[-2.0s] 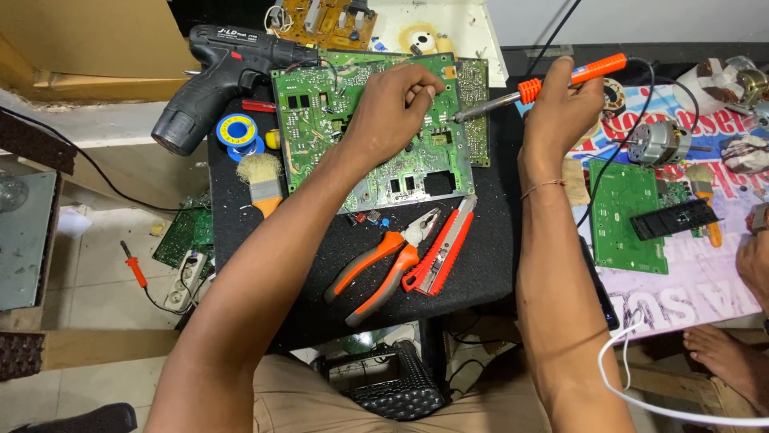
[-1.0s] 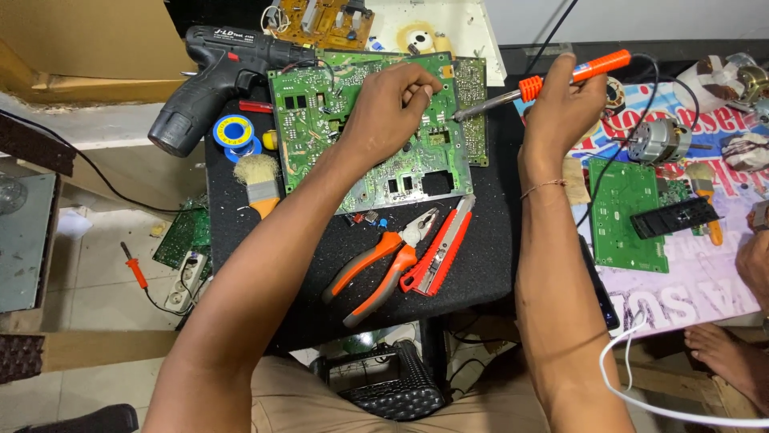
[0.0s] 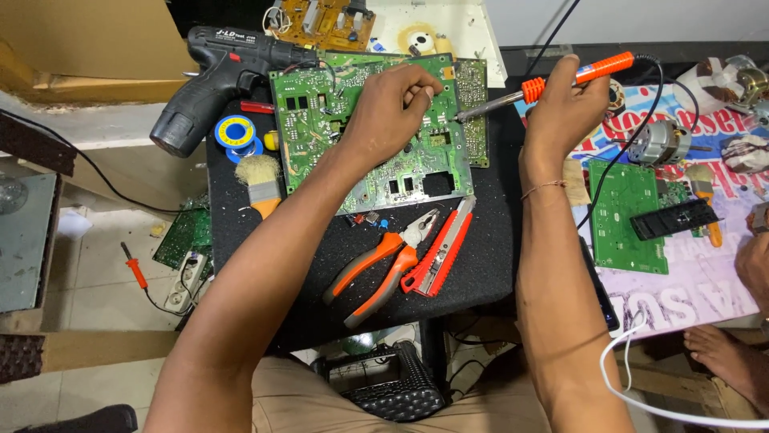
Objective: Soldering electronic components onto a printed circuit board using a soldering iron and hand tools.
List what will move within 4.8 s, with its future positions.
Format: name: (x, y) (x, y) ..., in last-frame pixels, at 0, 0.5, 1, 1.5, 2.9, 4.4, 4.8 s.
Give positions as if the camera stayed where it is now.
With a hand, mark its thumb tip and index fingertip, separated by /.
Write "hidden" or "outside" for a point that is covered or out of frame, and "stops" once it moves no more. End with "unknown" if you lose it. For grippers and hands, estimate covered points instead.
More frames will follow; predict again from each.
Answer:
left hand: (422, 95)/(435, 93) (422, 94)/(435, 92) (419, 85)/(431, 83) stops

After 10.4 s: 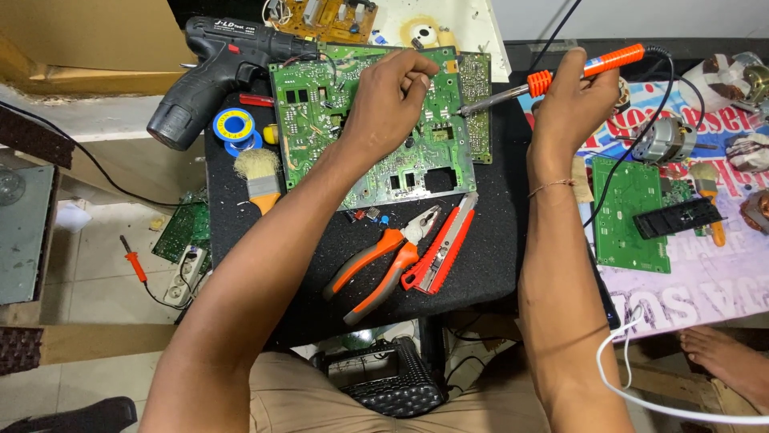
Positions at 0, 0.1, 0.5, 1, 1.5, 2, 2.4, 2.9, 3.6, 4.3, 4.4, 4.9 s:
orange-handled soldering iron: (552, 79) (552, 79) (552, 78) (570, 75) (583, 75) (580, 75) (584, 74) (582, 73) (568, 74) (553, 78) stops
small blue electronic component: (384, 218) (384, 218) (384, 218) (384, 218) (384, 218) (384, 218) (384, 218) (385, 226) (421, 108) hidden hidden hidden
left hand: (417, 82)/(432, 76) (416, 83)/(431, 76) (416, 83)/(431, 77) (415, 83)/(430, 75) (419, 70)/(434, 67) (396, 126)/(409, 114) (365, 227)/(373, 210) (373, 229)/(377, 225) (419, 119)/(423, 101) (424, 100)/(434, 90) (427, 100)/(435, 89) (431, 108)/(437, 104)
right hand: (580, 52)/(571, 72) (580, 53)/(574, 73) (581, 53)/(574, 73) (604, 54)/(596, 67) (625, 52)/(609, 70) (623, 54)/(604, 70) (629, 51)/(610, 64) (623, 51)/(608, 65) (608, 43)/(600, 59) (587, 54)/(583, 57) (584, 52)/(579, 59) (587, 48)/(577, 70)

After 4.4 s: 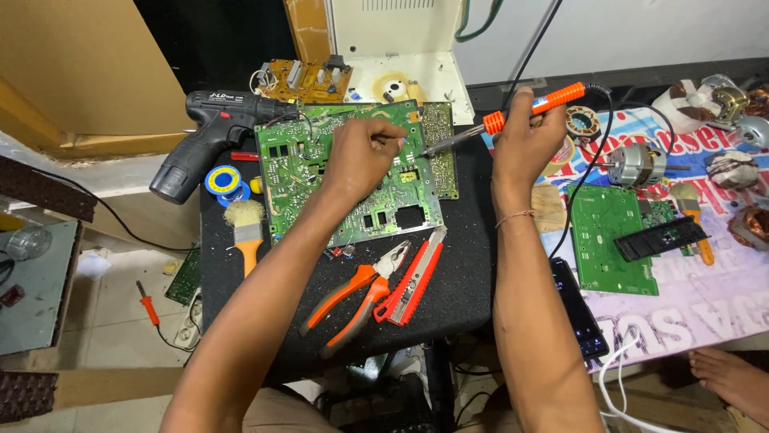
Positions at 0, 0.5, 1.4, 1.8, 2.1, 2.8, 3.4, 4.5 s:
left hand: (396, 145)/(402, 135) (399, 152)/(405, 148) stops

